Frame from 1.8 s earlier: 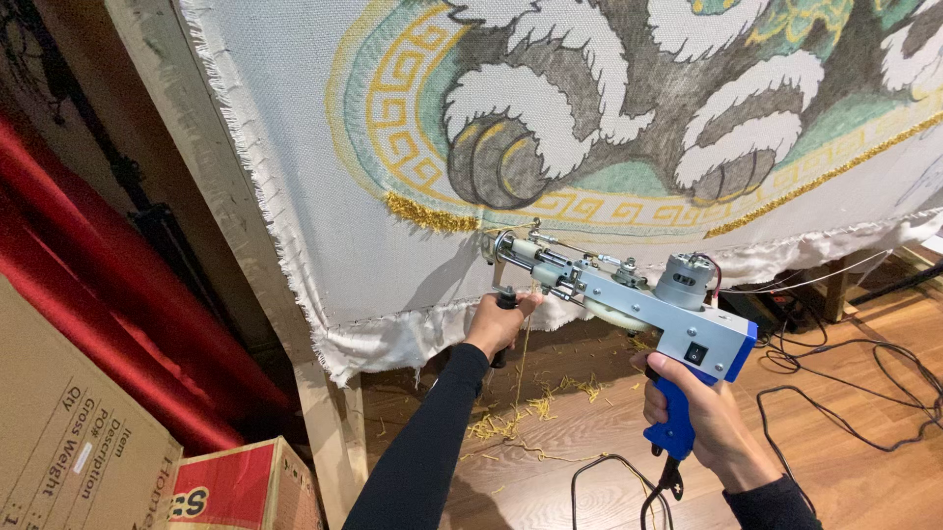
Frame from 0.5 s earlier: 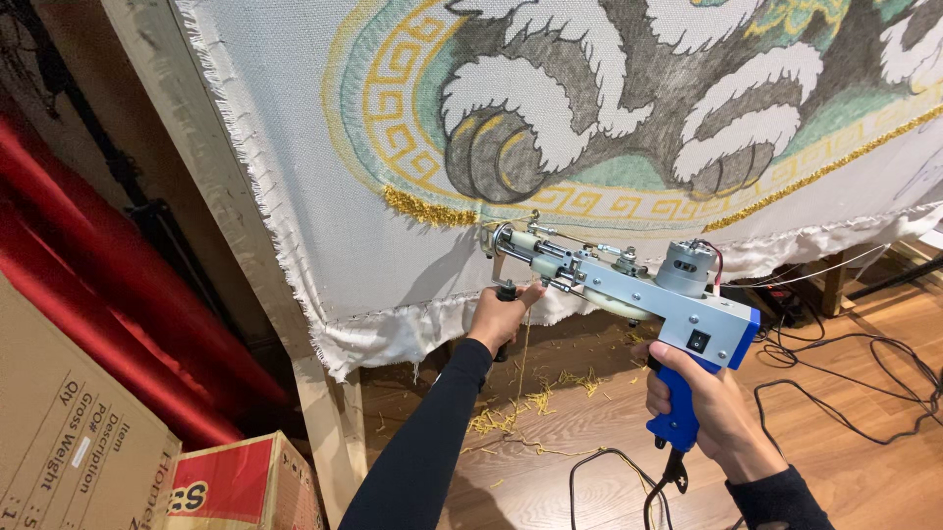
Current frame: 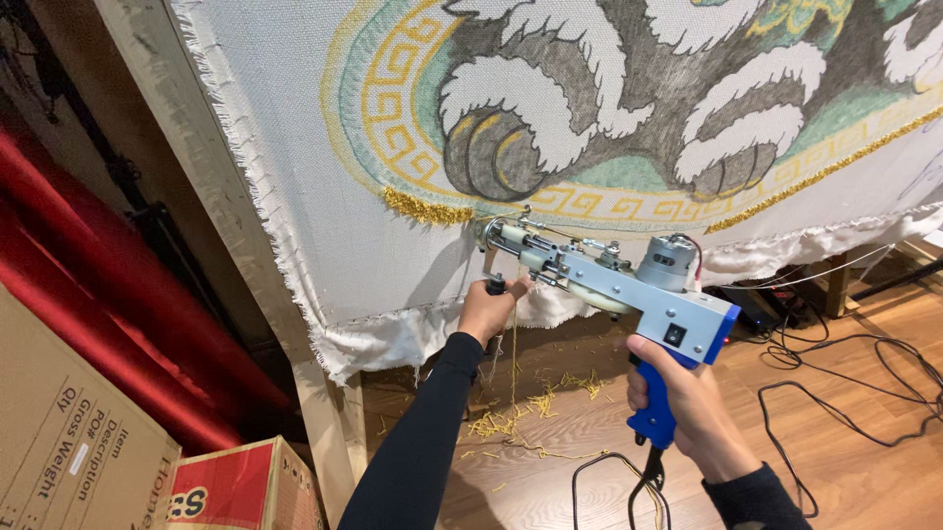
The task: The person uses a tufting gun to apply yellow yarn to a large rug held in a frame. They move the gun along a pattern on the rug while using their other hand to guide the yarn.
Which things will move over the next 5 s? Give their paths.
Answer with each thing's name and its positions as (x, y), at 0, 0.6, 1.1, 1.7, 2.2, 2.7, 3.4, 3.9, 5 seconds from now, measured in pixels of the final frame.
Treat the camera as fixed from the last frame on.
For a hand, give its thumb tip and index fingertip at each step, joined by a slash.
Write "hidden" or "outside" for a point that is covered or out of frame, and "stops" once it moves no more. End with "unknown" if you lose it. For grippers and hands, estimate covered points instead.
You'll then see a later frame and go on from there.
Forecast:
blue and silver tufting gun: (634, 294) (590, 292) (589, 287) (588, 282) (591, 281) (626, 290) (663, 311) (660, 319) (640, 311)
yellow yarn strand: (514, 346) (511, 336) (521, 353) (513, 341) (530, 340) (519, 350) (542, 353) (541, 359) (532, 356)
left hand: (531, 278)/(515, 297) (501, 274)/(487, 285) (500, 267)/(484, 280) (496, 260)/(483, 271) (499, 261)/(487, 274) (529, 281)/(527, 275) (553, 288)/(550, 278) (547, 296)/(550, 301) (539, 299)/(534, 308)
right hand: (633, 342)/(632, 351) (579, 338)/(582, 352) (579, 333)/(579, 348) (576, 327)/(577, 345) (580, 328)/(579, 346) (634, 342)/(614, 347) (675, 368)/(647, 368) (672, 377)/(645, 377) (647, 364)/(623, 369)

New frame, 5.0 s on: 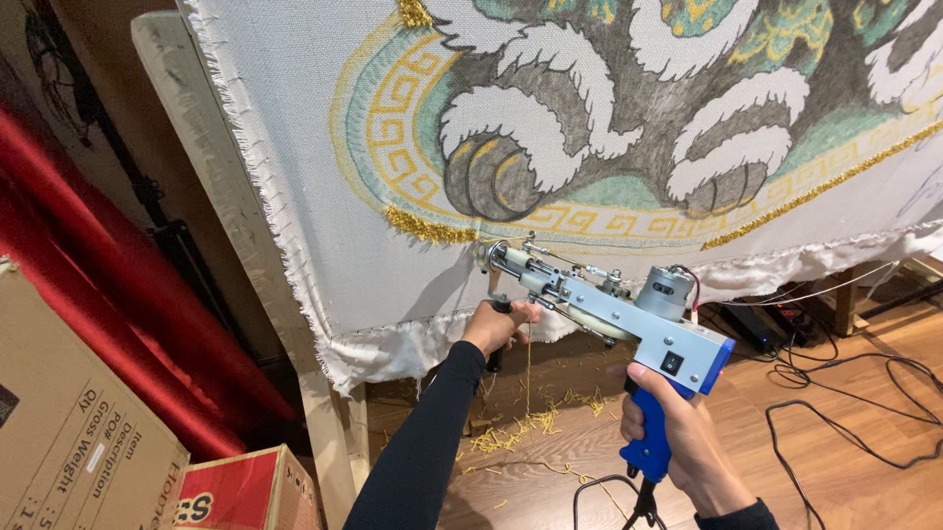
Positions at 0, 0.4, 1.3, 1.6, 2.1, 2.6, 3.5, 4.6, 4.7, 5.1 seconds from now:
blue and silver tufting gun: (631, 321) (598, 307) (577, 297) (576, 295) (607, 302) (659, 322) (633, 322) (635, 321) (633, 320) (602, 309)
yellow yarn strand: (529, 365) (516, 360) (521, 350) (552, 359) (525, 359) (550, 358) (534, 361) (532, 360) (533, 360) (522, 356)
left hand: (536, 310)/(532, 319) (516, 294)/(514, 298) (499, 281)/(494, 292) (500, 277)/(492, 288) (521, 284)/(516, 275) (554, 300)/(548, 303) (541, 308)/(538, 315) (536, 302)/(537, 311) (536, 301)/(537, 306) (523, 294)/(514, 304)
right hand: (634, 370)/(613, 376) (595, 354)/(597, 364) (567, 341)/(569, 351) (569, 340)/(571, 348) (606, 348)/(594, 351) (666, 372)/(640, 378) (637, 371)/(615, 374) (641, 370)/(620, 375) (638, 366)/(618, 372) (599, 350)/(605, 368)

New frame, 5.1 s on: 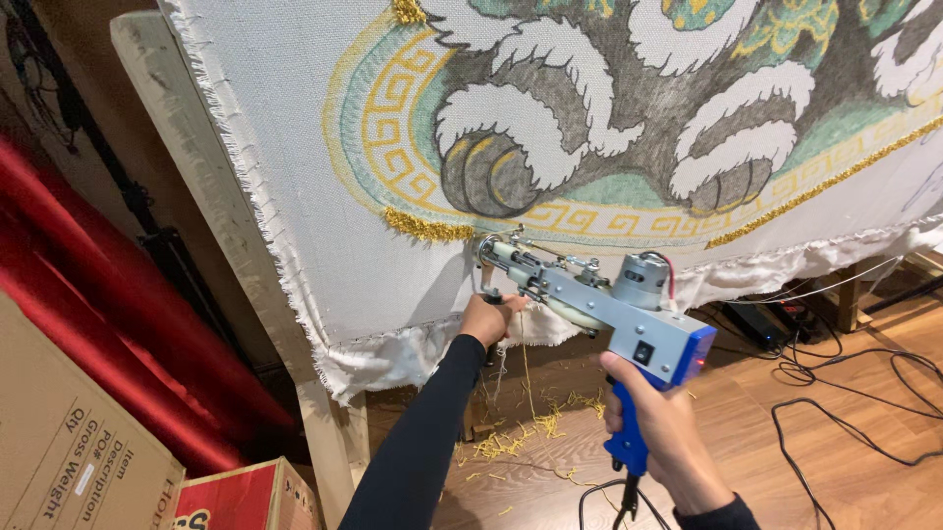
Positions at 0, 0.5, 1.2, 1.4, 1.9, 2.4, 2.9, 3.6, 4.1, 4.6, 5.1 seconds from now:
blue and silver tufting gun: (609, 314) (590, 306) (590, 301) (593, 305) (643, 317) (655, 334) (641, 331) (592, 312) (585, 311) (587, 307) (603, 304)
yellow yarn strand: (526, 362) (527, 358) (534, 359) (536, 360) (555, 363) (549, 371) (541, 369) (533, 359) (543, 368) (553, 366) (562, 365)
left hand: (526, 299)/(517, 309) (509, 289)/(492, 302) (508, 283)/(494, 298) (507, 288)/(493, 300) (546, 301)/(547, 295) (556, 316)/(545, 308) (543, 316)/(541, 310) (514, 296)/(507, 296) (504, 293)/(498, 297) (504, 287)/(494, 296) (509, 288)/(514, 283)
right hand: (607, 358)/(613, 377) (582, 350)/(583, 364) (579, 345)/(579, 362) (583, 350)/(579, 362) (654, 375)/(637, 382) (667, 393)/(646, 399) (649, 385)/(624, 391) (588, 364)/(594, 372) (574, 352)/(576, 367) (578, 351)/(575, 367) (599, 355)/(595, 364)

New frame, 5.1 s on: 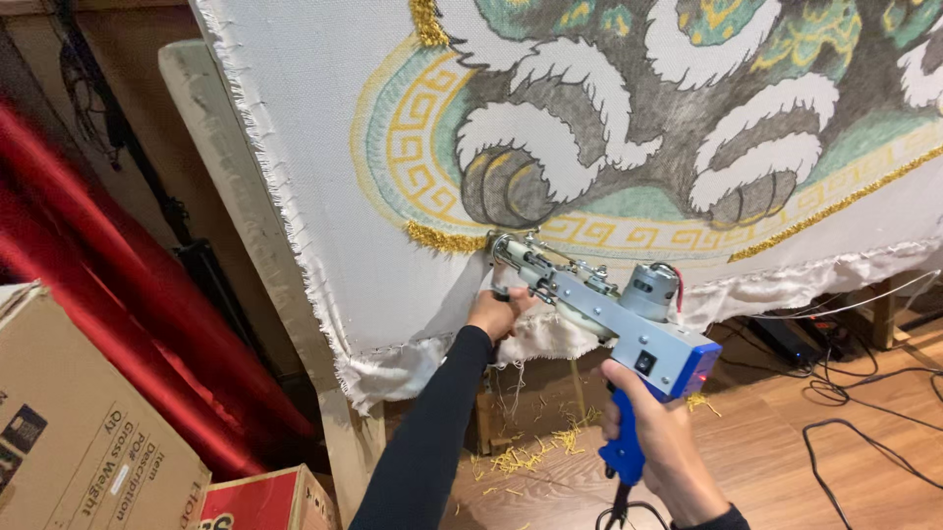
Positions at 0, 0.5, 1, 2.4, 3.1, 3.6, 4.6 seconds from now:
blue and silver tufting gun: (616, 319) (680, 342) (677, 355) (610, 325) (609, 319) (608, 319) (678, 351)
yellow yarn strand: (576, 380) (579, 383) (567, 397) (563, 379) (576, 380) (575, 383) (572, 388)
left hand: (523, 303)/(527, 297) (581, 319)/(571, 321) (577, 341)/(576, 346) (531, 306)/(526, 315) (527, 300)/(519, 311) (530, 300)/(522, 300) (571, 330)/(575, 334)
right hand: (611, 370)/(607, 379) (696, 405)/(672, 412) (689, 414)/(661, 422) (603, 371)/(605, 387) (600, 365)/(597, 380) (605, 367)/(599, 376) (692, 406)/(661, 410)

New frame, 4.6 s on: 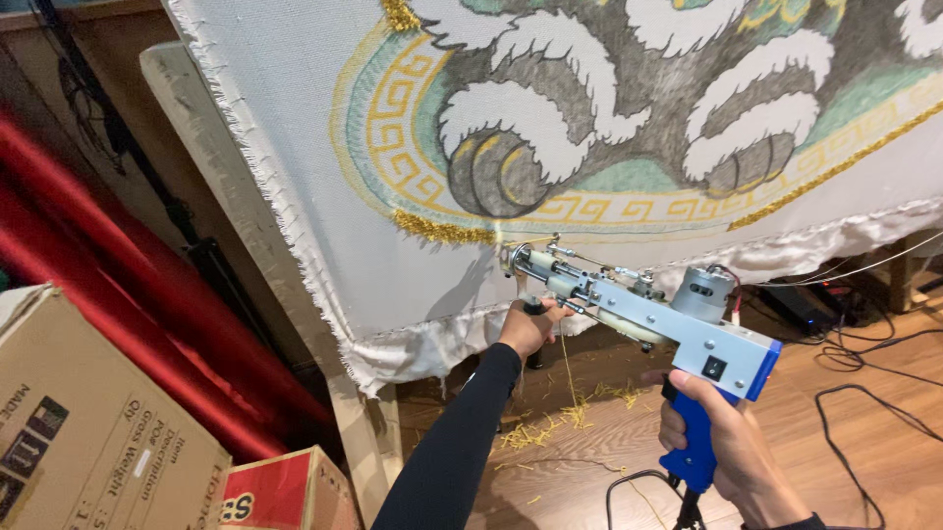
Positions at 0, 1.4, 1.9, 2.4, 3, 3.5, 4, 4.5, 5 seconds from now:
blue and silver tufting gun: (667, 324) (599, 303) (607, 294) (670, 317) (687, 323) (657, 324) (648, 315) (620, 305) (598, 298)
yellow yarn strand: (567, 365) (555, 352) (588, 330) (585, 354) (584, 356) (559, 363) (558, 358) (553, 354) (580, 346)
left hand: (564, 308)/(570, 312) (523, 289)/(510, 299) (527, 280)/(521, 282) (567, 295)/(559, 292) (580, 299)/(562, 305) (565, 306)/(562, 317) (555, 304)/(557, 309) (542, 295)/(536, 293) (519, 287)/(514, 295)
right hand: (676, 376)/(647, 381) (585, 342)/(585, 360) (595, 336)/(587, 351) (675, 369)/(659, 377) (696, 379)/(658, 381) (663, 375)/(636, 383) (649, 362)/(624, 371) (615, 349)/(601, 357) (584, 339)/(582, 356)

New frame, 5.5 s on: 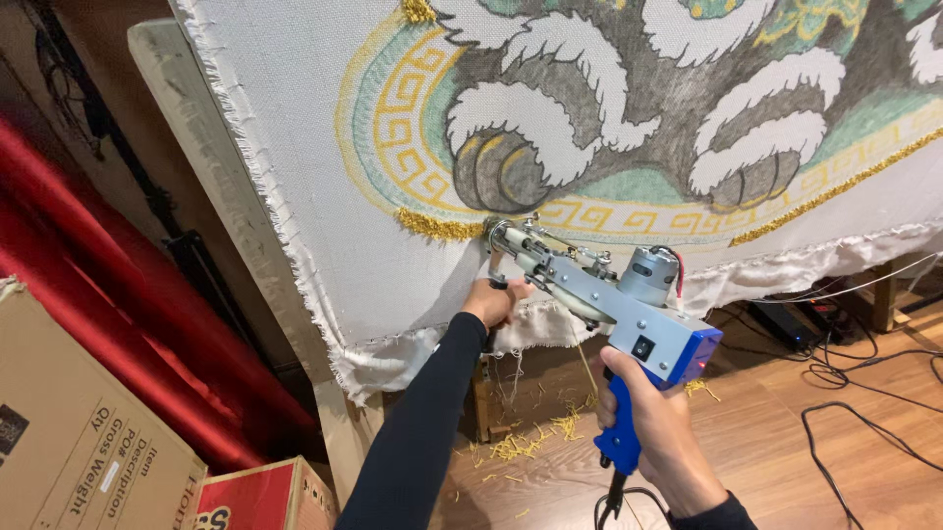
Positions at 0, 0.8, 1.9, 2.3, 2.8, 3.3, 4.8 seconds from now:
blue and silver tufting gun: (614, 306) (794, 281) (690, 271) (689, 266) (699, 274) (699, 295) (642, 304)
yellow yarn strand: (585, 362) (610, 376) (612, 365) (533, 365) (514, 396) (528, 400) (524, 378)
left hand: (529, 289)/(520, 295) (607, 275)/(615, 274) (522, 258)/(522, 249) (519, 257)/(530, 262) (538, 282)/(543, 289) (557, 295)/(552, 309) (540, 298)/(525, 319)
right hand: (608, 354)/(600, 368) (658, 392)/(623, 356) outside (786, 363)/(740, 308) (730, 326)/(684, 354) (715, 351)/(687, 366) (644, 350)/(646, 366)

